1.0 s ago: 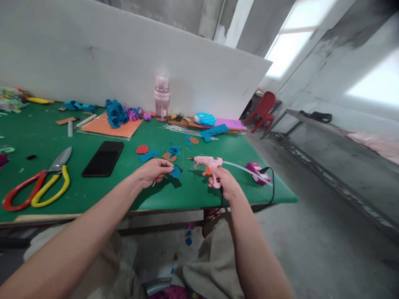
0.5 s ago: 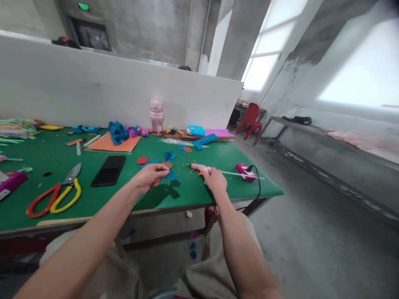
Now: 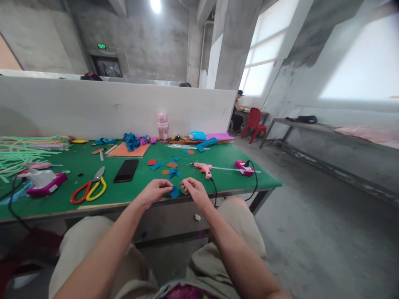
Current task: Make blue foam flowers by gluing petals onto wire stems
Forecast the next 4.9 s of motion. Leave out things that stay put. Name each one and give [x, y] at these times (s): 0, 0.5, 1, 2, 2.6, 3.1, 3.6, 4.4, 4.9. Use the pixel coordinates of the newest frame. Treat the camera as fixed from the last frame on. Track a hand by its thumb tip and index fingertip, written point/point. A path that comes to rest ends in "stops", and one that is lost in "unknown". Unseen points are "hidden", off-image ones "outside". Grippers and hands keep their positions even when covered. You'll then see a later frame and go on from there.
blue foam flower on wire stem: [173, 173] [174, 176] [171, 169] [170, 139] [178, 163] [179, 162] [178, 162] [183, 164] [185, 164]
blue foam petal: [175, 192] [172, 196] [183, 179] [192, 167] [190, 170] [189, 164] stops
left hand: [176, 188]/[174, 189] [173, 192]/[172, 194] [170, 181]/[171, 182] [164, 143]/[164, 146] [179, 174]/[178, 176] [183, 178]/[181, 178] [181, 176]/[179, 176] [184, 178]/[181, 178] [187, 180]/[183, 179]
right hand: [183, 180]/[180, 185] [175, 193]/[174, 194] [188, 178]/[187, 180] [196, 168]/[195, 171] [194, 172]/[193, 173] [193, 164]/[192, 166] [190, 166]/[188, 168] stops

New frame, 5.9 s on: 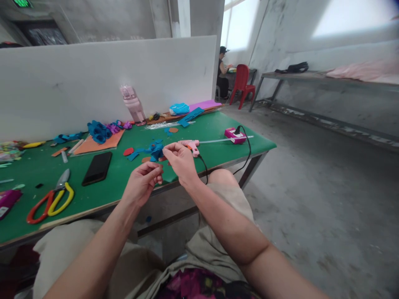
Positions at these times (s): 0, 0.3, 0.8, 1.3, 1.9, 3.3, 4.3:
blue foam flower on wire stem: [156, 150] [156, 151] [154, 150] [153, 155] [151, 155] [142, 158] [127, 186]
blue foam petal: [159, 150] [159, 151] [158, 150] [157, 158] [155, 159] hidden hidden
left hand: [163, 170]/[159, 169] [163, 170]/[159, 169] [161, 169]/[159, 168] [157, 168]/[157, 170] [156, 168]/[156, 170] [156, 169]/[157, 170] [123, 179]/[129, 179]
right hand: [163, 149]/[163, 152] [164, 149]/[164, 151] [162, 152]/[160, 150] [157, 159]/[155, 152] [155, 156]/[158, 155] [151, 164]/[144, 158] [139, 188]/[130, 184]

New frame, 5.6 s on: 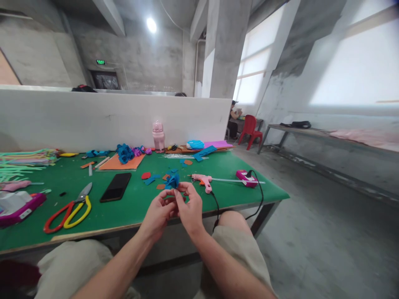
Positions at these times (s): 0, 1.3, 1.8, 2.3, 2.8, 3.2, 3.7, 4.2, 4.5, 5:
blue foam flower on wire stem: [173, 180] [161, 176] [166, 177] [169, 180] stops
left hand: [183, 201]/[178, 194] [166, 191]/[167, 189] [171, 191]/[170, 193] [176, 195]/[173, 198] [164, 187]/[164, 187] [164, 190]/[162, 190] [166, 190]/[163, 190] [167, 190]/[165, 191] [162, 189]/[164, 187] [168, 190]/[169, 188]
right hand: [177, 191]/[176, 187] [175, 180]/[173, 179] [170, 186]/[172, 181] [170, 188]/[172, 184] [171, 188]/[174, 185] [167, 191]/[170, 188] stops

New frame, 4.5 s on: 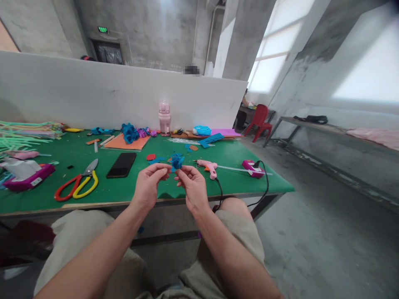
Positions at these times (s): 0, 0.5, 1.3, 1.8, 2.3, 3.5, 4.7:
pink hot glue gun: [209, 165] [209, 165] [209, 165] [209, 165] [208, 166] [192, 162] [189, 165]
blue foam flower on wire stem: [177, 161] [176, 163] [172, 164] [168, 164] [171, 166] [157, 158] [160, 159]
left hand: [169, 169]/[170, 168] [175, 171]/[175, 169] [175, 172]/[174, 169] [173, 170]/[173, 166] [175, 172]/[174, 168] [160, 163]/[157, 163] [163, 166]/[162, 164]
right hand: [177, 171]/[179, 168] [177, 173]/[178, 170] [179, 173]/[176, 171] [203, 162]/[198, 161] [210, 169]/[213, 172] [195, 172]/[189, 171] [191, 174]/[186, 171]

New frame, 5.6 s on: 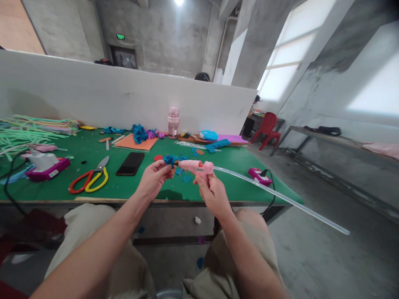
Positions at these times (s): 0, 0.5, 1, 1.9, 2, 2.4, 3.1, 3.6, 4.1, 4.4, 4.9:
pink hot glue gun: [197, 168] [197, 168] [198, 168] [199, 168] [199, 168] [198, 168] [198, 168] [198, 168] [198, 168] [197, 169] [206, 165]

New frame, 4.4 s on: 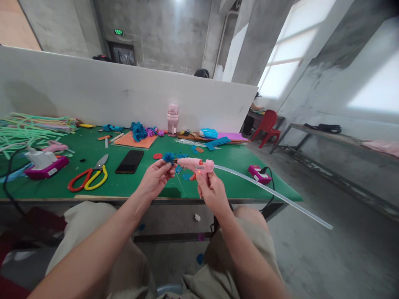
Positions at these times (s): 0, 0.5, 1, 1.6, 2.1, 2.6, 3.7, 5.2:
pink hot glue gun: [197, 166] [205, 163] [203, 165] [201, 166] [210, 162] [198, 168] [193, 170] [207, 165]
left hand: [173, 165]/[172, 163] [173, 165]/[170, 167] [174, 166]/[171, 166] [175, 167]/[173, 167] stops
right hand: [198, 174]/[193, 175] [207, 171]/[202, 171] [204, 174]/[197, 173] [202, 176]/[197, 174] [204, 169]/[205, 168] [199, 178]/[195, 179] [193, 181]/[191, 177] [208, 172]/[203, 174]

